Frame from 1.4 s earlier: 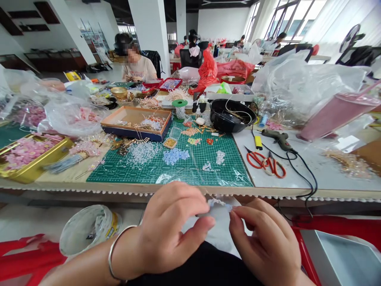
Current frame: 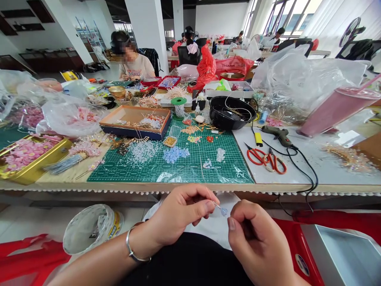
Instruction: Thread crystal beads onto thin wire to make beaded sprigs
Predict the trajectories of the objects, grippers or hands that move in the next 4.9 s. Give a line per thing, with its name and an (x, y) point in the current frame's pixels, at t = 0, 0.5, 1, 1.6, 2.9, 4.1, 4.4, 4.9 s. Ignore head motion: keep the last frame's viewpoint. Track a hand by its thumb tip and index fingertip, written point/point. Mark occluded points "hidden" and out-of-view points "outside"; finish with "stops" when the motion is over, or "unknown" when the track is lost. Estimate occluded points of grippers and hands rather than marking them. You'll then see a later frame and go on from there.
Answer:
thin wire sprig with blue and clear beads: (222, 210) (223, 213) (222, 211) (219, 208) (215, 212) (217, 233) (216, 231) (215, 231)
left hand: (217, 205)/(217, 207) (218, 208)/(218, 210) (219, 206)/(219, 207) (218, 200)/(220, 201) (216, 203)/(217, 208) (222, 224)/(217, 226) (219, 224)/(215, 228) (221, 225)/(214, 228)
right hand: (234, 221)/(236, 232) (233, 220)/(236, 233) (230, 216)/(229, 224) (223, 213)/(225, 216) (217, 219)/(223, 220) (231, 208)/(220, 198) (225, 214)/(220, 215) (228, 193)/(226, 195)

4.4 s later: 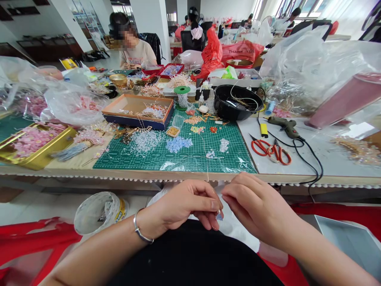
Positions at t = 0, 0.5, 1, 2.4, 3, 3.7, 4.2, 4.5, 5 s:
thin wire sprig with blue and clear beads: (220, 213) (218, 213) (214, 191) (211, 203) (222, 205) (233, 209) (243, 205) (249, 185) (240, 193)
left hand: (223, 206)/(219, 210) (224, 207)/(217, 210) (209, 193)/(212, 198) (185, 159)/(187, 163) (176, 147)/(177, 149) (227, 146)/(225, 143) (234, 134)/(233, 136) (242, 171)/(242, 170) (241, 188)/(238, 184)
right hand: (228, 197)/(223, 198) (232, 178)/(230, 180) (245, 202)/(239, 203) (228, 198)/(229, 207) (233, 197)/(231, 204) (238, 209)/(239, 218) (247, 200)/(250, 209) (253, 193)/(255, 202) (244, 197)/(246, 208)

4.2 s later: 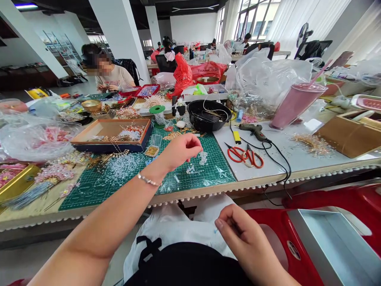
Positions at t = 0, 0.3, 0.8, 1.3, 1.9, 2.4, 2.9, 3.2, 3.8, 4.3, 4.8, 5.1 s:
thin wire sprig with blue and clear beads: (214, 228) (212, 209) (202, 221) (200, 218) (207, 213) (220, 205) (204, 224) (203, 225) (200, 236) (196, 237) (177, 221) (183, 222)
left hand: (200, 153)/(202, 154) (204, 195)/(204, 194) (200, 216)/(199, 211) (197, 218)/(196, 222) (203, 155)/(200, 154) (207, 158)/(206, 162) (197, 206)/(195, 202) (194, 210)/(192, 207) (190, 218)/(187, 210) (190, 227)/(189, 219) (170, 207)/(170, 210) (152, 174)/(153, 174)
right hand: (218, 221)/(221, 232) (217, 216)/(220, 227) (207, 223)/(210, 236) (202, 220)/(203, 226) (216, 216)/(220, 228) (224, 209)/(228, 219) (213, 224)/(218, 238) (211, 228)/(215, 243) (209, 237)/(213, 251) (201, 237)/(207, 252) (182, 220)/(183, 228) (190, 216)/(187, 227)

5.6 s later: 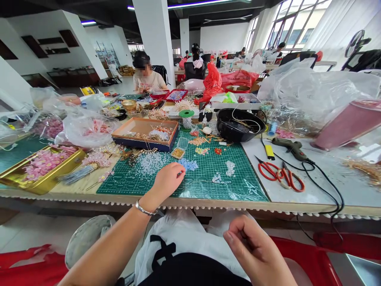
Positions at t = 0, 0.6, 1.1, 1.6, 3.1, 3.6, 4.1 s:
thin wire sprig with blue and clear beads: (221, 233) (242, 240) (249, 244) (243, 240) (218, 229) (228, 234) (244, 242)
left hand: (184, 173)/(185, 175) (228, 220)/(220, 220) (233, 225)/(226, 221) (229, 224)/(224, 219) (186, 154)/(185, 149) (184, 152)/(183, 149) (218, 197)/(214, 199)
right hand: (228, 231)/(233, 246) (255, 249)/(262, 272) (257, 253)/(270, 277) (253, 250)/(262, 269) (223, 238)/(226, 249) unknown

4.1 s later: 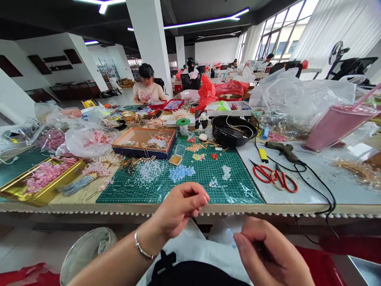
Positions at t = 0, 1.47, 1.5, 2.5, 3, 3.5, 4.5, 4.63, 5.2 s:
thin wire sprig with blue and clear beads: (231, 237) (229, 252) (229, 252) (228, 247) (224, 254) (227, 254) (213, 241) stops
left hand: (208, 197)/(206, 200) (221, 253)/(216, 246) (221, 253)/(215, 246) (220, 253)/(218, 246) (225, 234)/(228, 237) (228, 222)/(229, 212) (226, 252)/(227, 238) (227, 256)/(225, 243) (224, 254)/(225, 242)
right hand: (239, 242)/(247, 257) (236, 264)/outside (236, 265)/outside (230, 262)/(231, 281) (237, 235)/(229, 247) (255, 229)/(253, 238) (241, 260)/(240, 269) (243, 263)/(241, 272) (238, 257)/(240, 275)

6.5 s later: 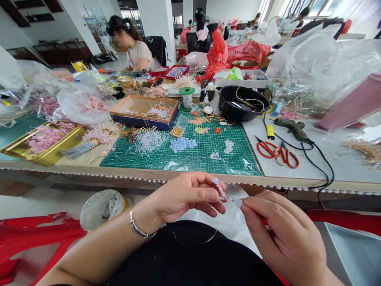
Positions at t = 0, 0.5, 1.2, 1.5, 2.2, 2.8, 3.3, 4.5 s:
thin wire sprig with blue and clear beads: (225, 196) (228, 201) (228, 198) (230, 199) (230, 201) (232, 203) (230, 202) (215, 167)
left hand: (223, 196)/(224, 188) (229, 205)/(226, 196) (225, 202)/(223, 193) (226, 201)/(225, 192) (229, 207)/(231, 201) (230, 207)/(231, 202) (231, 206)/(226, 196) (231, 170)/(220, 167)
right hand: (246, 212)/(240, 210) (245, 209)/(241, 211) (248, 202)/(248, 206) (245, 201)/(246, 206) (245, 196)/(245, 202) (246, 201)/(243, 204) (250, 199)/(242, 197) (214, 186)/(222, 189)

